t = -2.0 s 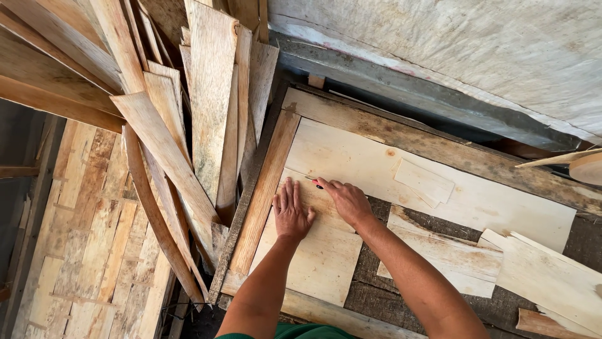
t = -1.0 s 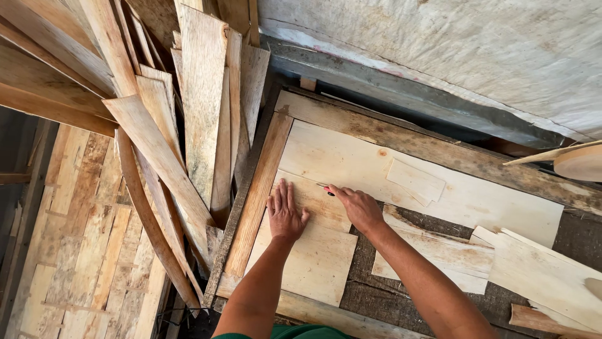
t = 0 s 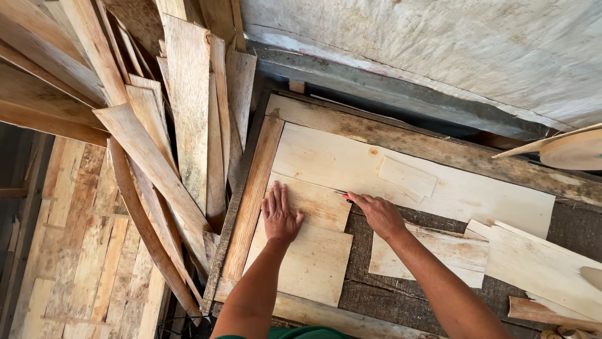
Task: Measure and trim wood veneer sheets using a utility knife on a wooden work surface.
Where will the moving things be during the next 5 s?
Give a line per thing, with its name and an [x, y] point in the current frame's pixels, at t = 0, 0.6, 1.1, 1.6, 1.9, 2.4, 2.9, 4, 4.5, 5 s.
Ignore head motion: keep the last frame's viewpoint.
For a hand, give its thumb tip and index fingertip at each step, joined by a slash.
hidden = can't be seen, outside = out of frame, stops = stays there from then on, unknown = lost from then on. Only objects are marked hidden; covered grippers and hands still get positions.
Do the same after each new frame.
red utility knife: [348, 197] [368, 202] [335, 191] [280, 176] [279, 175] [280, 176] [303, 184] [365, 196] [358, 188] [370, 192]
right hand: [367, 206]/[350, 189] [385, 211]/[366, 195] [346, 198]/[336, 187] [296, 183]/[286, 170] [296, 182]/[286, 170] [298, 185]/[286, 170] [328, 194]/[308, 177] [365, 202]/[367, 196] [350, 199]/[350, 194] [352, 197]/[354, 193]

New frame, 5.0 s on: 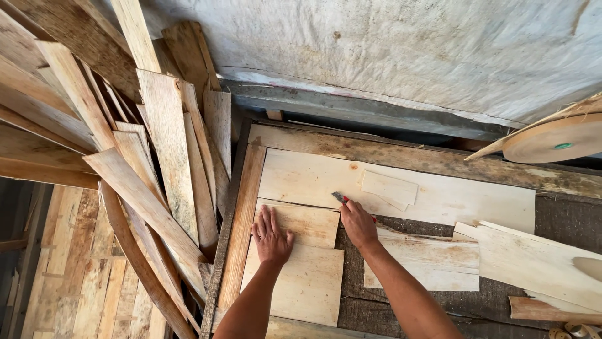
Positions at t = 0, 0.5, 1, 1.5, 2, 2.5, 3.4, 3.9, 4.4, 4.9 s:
red utility knife: [345, 201] [345, 201] [345, 201] [349, 205] [349, 212] [345, 217] [343, 217] [348, 225] [350, 258] [355, 259]
thin veneer sliver: [301, 204] [327, 161] [345, 131] hidden hidden hidden hidden hidden hidden hidden
left hand: [288, 230]/[270, 207] [289, 229]/[270, 206] [288, 230]/[270, 208] [289, 229]/[271, 207] [303, 239]/[284, 212] [304, 236]/[288, 211] [304, 235]/[289, 210] [302, 235]/[289, 210] [301, 244]/[290, 214] [309, 255]/[292, 212]
right hand: [342, 213]/[344, 209] [360, 186]/[362, 184] [381, 157]/[386, 149] [346, 205]/[353, 195] [345, 215]/[351, 208] [344, 219]/[346, 214] [343, 219]/[344, 214] [346, 224]/[347, 219] [341, 256]/[352, 256] [344, 257]/[350, 258]

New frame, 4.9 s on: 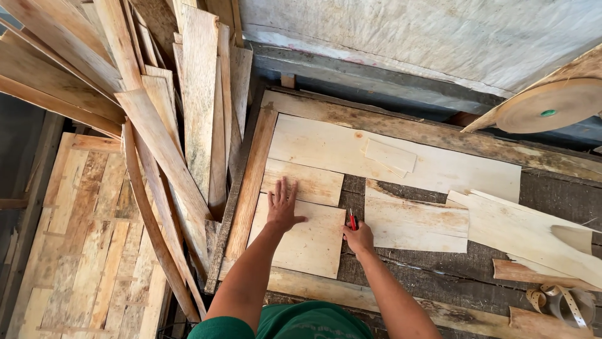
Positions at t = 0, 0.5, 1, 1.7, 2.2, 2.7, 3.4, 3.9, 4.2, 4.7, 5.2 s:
red utility knife: [354, 221] [351, 221] [352, 223] [345, 214] [327, 213] [330, 215] [333, 216] [331, 217] [352, 211] [365, 230] [379, 247]
left hand: [309, 222]/[295, 180] [310, 221]/[296, 179] [311, 222]/[297, 180] [311, 220]/[302, 183] [312, 221]/[303, 186] [313, 222]/[304, 186] [313, 223]/[303, 185] [313, 225]/[305, 186] [313, 223]/[305, 186] [314, 212]/[314, 204] [333, 232]/[323, 234]
right hand: [342, 227]/[348, 228] [342, 227]/[348, 228] [342, 227]/[348, 228] [341, 218]/[346, 213] [329, 219]/[337, 199] [329, 220]/[333, 202] [332, 220]/[339, 201] [333, 222]/[338, 202] [347, 213]/[352, 201] [361, 228]/[366, 224] [376, 247]/[380, 245]

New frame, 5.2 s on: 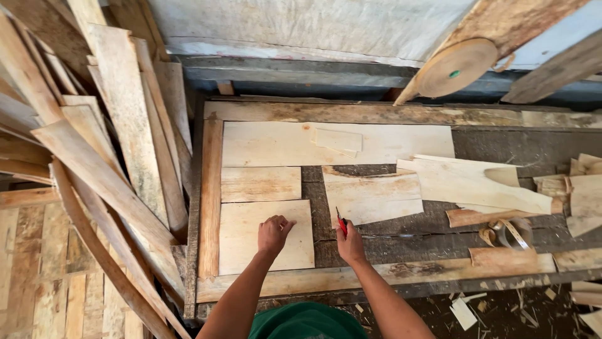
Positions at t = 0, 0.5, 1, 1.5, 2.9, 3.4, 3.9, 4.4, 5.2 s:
red utility knife: [342, 225] [381, 224] [382, 219] [381, 217] [369, 212] [370, 211] [376, 205] [368, 184] [346, 170]
cracked pale veneer sheet with brown streaks: [373, 197] [373, 197] [373, 193] [380, 193] [385, 201] [362, 211] [373, 205] [382, 196] [403, 175]
left hand: [294, 222]/[286, 227] [331, 214]/[321, 205] [335, 209]/[324, 206] [341, 207]/[332, 210] [350, 201]/[349, 197] [325, 212]/[326, 216] [322, 215]/[316, 209] [341, 202]/[339, 178] [335, 200]/[335, 178]
right hand: [337, 225]/[341, 222] [375, 223]/[374, 226] [375, 218]/[372, 221] [374, 217]/[370, 219] [360, 216]/[353, 209] [361, 217]/[363, 212] [366, 209]/[369, 206] [369, 190]/[367, 185] [348, 180]/[350, 163]

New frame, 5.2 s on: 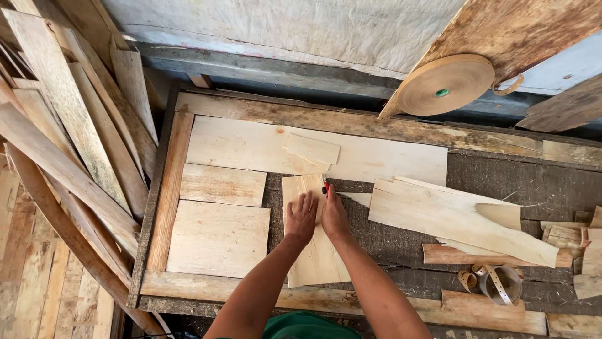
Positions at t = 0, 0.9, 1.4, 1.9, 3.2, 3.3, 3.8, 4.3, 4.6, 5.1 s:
red utility knife: [326, 189] [325, 191] [325, 197] [328, 228] [332, 206] [331, 206] [329, 205] [334, 231] [336, 244] [336, 245]
left hand: [310, 220]/[315, 196] [309, 218]/[315, 196] [309, 219]/[316, 194] [311, 220]/[314, 195] [308, 234]/[321, 208] [314, 235]/[322, 208] [322, 236]/[320, 206] [320, 238]/[321, 209] [321, 238]/[322, 210] [319, 258]/[320, 228]
right hand: [326, 201]/[333, 183] [327, 205]/[333, 184] [327, 213]/[333, 192] [329, 245]/[336, 223] [335, 222]/[340, 198] [334, 223]/[337, 198] [332, 220]/[336, 195] [335, 247]/[340, 221] [334, 263]/[342, 236] [332, 261]/[344, 236]

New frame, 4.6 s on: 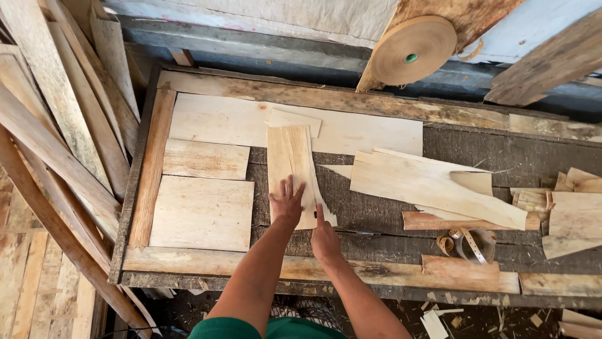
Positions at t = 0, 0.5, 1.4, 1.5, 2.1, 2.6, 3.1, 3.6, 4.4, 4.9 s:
red utility knife: [317, 212] [316, 212] [315, 229] [315, 232] [322, 201] [345, 196] [329, 201] [309, 196] [328, 197] [316, 197]
cracked pale veneer sheet with brown streaks: [292, 176] [292, 176] [292, 176] [292, 176] [292, 176] [281, 163] [275, 162] [253, 177] [271, 192] [274, 187]
narrow tapered veneer strip: hidden [320, 193] [320, 193] [320, 193] [315, 180] [337, 178] stops
left hand: [303, 209]/[303, 182] [301, 226]/[302, 198] [288, 227]/[303, 203] [288, 228]/[304, 204] [290, 217]/[292, 199] [306, 203]/[284, 183] [297, 204]/[283, 190] [258, 200]/[253, 193] [256, 199]/[257, 188] [266, 210]/[262, 195]
right hand: [316, 229]/[323, 204] [314, 228]/[324, 203] [313, 248]/[321, 220] [313, 249]/[322, 223] [317, 210]/[328, 203] [331, 204]/[344, 201] [322, 205]/[329, 203] [298, 200]/[299, 199] [318, 201]/[320, 201] [308, 201]/[311, 201]

